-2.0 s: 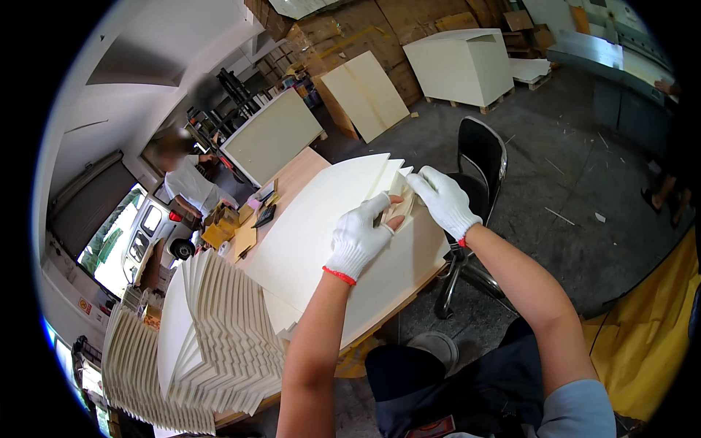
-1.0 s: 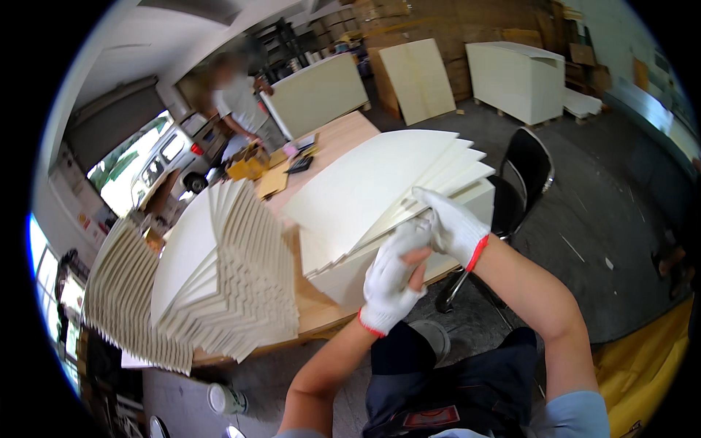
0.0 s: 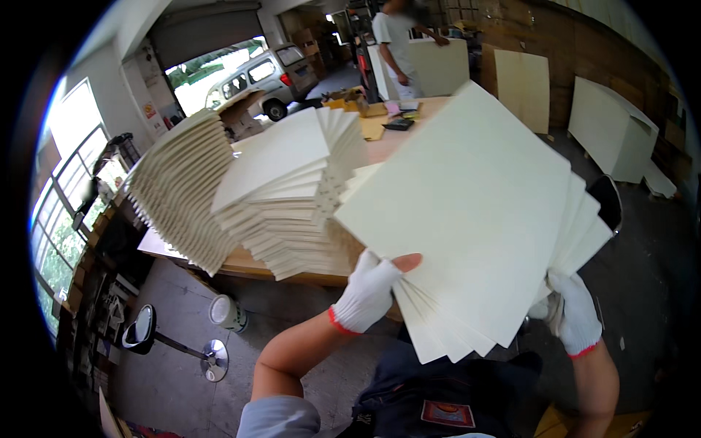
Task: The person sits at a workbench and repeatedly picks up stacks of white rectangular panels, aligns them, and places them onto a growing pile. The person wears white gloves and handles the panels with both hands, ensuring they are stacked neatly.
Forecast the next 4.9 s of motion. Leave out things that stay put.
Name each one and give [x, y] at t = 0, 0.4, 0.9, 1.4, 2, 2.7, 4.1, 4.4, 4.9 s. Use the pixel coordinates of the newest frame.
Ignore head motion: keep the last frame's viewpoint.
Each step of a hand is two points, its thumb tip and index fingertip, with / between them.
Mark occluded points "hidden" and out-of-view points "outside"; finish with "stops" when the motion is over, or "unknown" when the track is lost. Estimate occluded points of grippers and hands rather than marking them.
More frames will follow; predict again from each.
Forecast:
fanned bunch of white sheets: [466, 219] [274, 94] [279, 147] [287, 147] [279, 146] stops
fanned bunch of white sheets: hidden [491, 180] [491, 180] [491, 180] [491, 180] [503, 172] [503, 172] [505, 174] [508, 175]
left hand: [413, 254]/[410, 237] [240, 157]/[241, 143] [247, 166]/[254, 162] [239, 173]/[247, 170] [526, 195]/[532, 183] [541, 205]/[547, 188] [544, 200]/[548, 189] [545, 206]/[547, 193] [541, 206]/[557, 194]
right hand: [553, 271]/[537, 253] [318, 132]/[318, 135] [343, 177]/[330, 184] [427, 249]/[410, 255] [561, 202]/[573, 212] [574, 178]/[565, 192] [570, 182]/[566, 192] [569, 182]/[566, 192] [574, 185]/[571, 195]

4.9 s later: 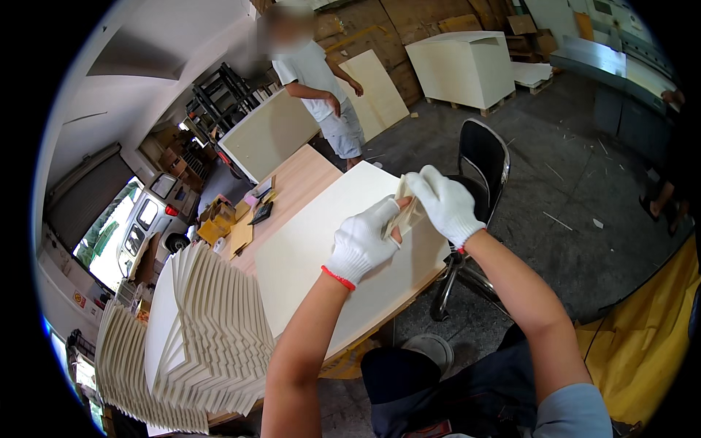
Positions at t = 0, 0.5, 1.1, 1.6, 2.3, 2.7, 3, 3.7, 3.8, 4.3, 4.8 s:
right hand: [415, 178]/[423, 185] [416, 202]/[432, 197] [413, 178]/[416, 189] [413, 179]/[416, 187] [414, 181]/[418, 188] [413, 180]/[419, 190] [413, 180]/[420, 193] [420, 208]/[434, 202] [415, 204]/[427, 196] [415, 179]/[418, 190] [414, 181]/[419, 189]

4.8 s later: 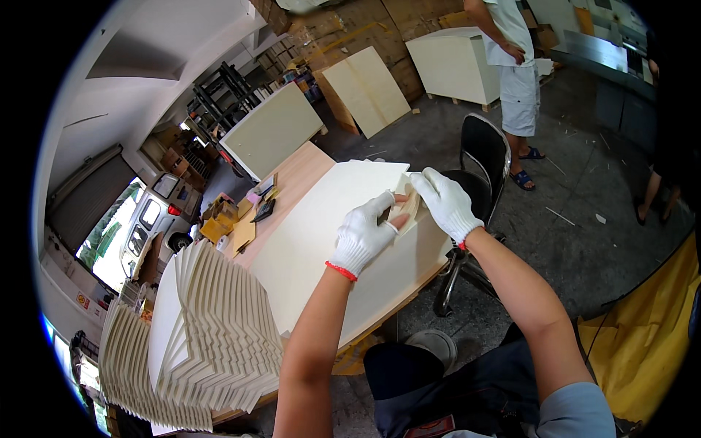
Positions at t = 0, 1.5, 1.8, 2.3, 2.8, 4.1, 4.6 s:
right hand: [415, 176]/[420, 184] [419, 176]/[424, 185] [424, 203]/[441, 205] [411, 178]/[416, 188] [416, 178]/[416, 182] [415, 180]/[418, 186] [418, 178]/[427, 183]

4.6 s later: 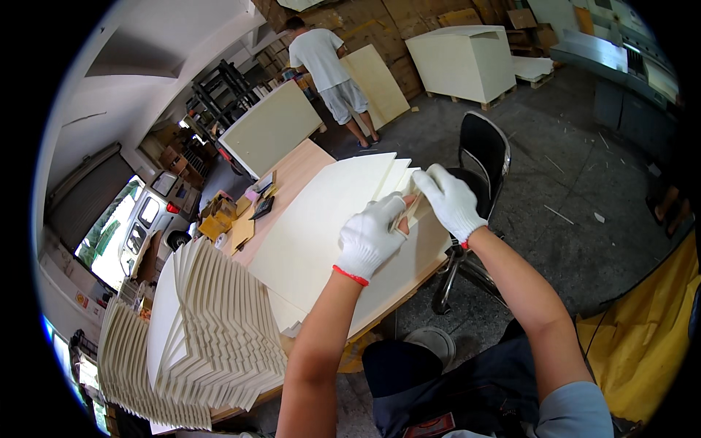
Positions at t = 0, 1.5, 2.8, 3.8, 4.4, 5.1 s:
fanned bunch of white sheets: [323, 222] [380, 284] [158, 318] [165, 313] stops
left hand: [403, 219]/[409, 194] [310, 355]/[343, 319] [154, 345]/[153, 341] [375, 222]/[380, 206] [385, 220]/[396, 203] [400, 222]/[397, 200]
right hand: [418, 174]/[427, 180] [448, 284]/[441, 264] [228, 356]/[230, 357] [427, 194]/[450, 197] [405, 173]/[420, 190] [413, 173]/[419, 183]

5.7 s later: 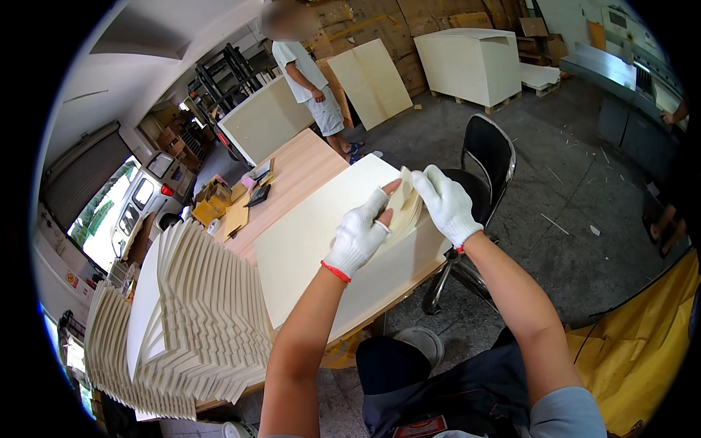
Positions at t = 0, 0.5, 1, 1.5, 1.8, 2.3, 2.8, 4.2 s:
left hand: [394, 217]/[394, 195] [402, 222]/[398, 204] [403, 222]/[401, 207] [395, 224]/[407, 199] [395, 219]/[402, 195] [399, 220]/[400, 200] [399, 217]/[400, 198] [407, 225]/[406, 205]
right hand: [418, 174]/[424, 187] [418, 174]/[424, 184] [417, 174]/[424, 184] [432, 179]/[444, 187] [422, 207]/[441, 201] [421, 177]/[425, 189] stops

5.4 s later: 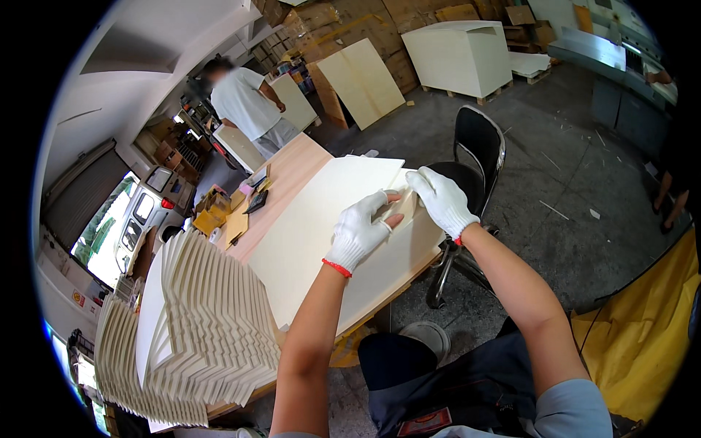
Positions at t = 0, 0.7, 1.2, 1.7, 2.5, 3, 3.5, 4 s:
right hand: [413, 174]/[415, 181] [412, 176]/[416, 179] [411, 178]/[416, 183] [412, 177]/[417, 183] [428, 181]/[439, 187] [409, 187]/[421, 186] [414, 178]/[420, 188] [415, 179]/[420, 185]

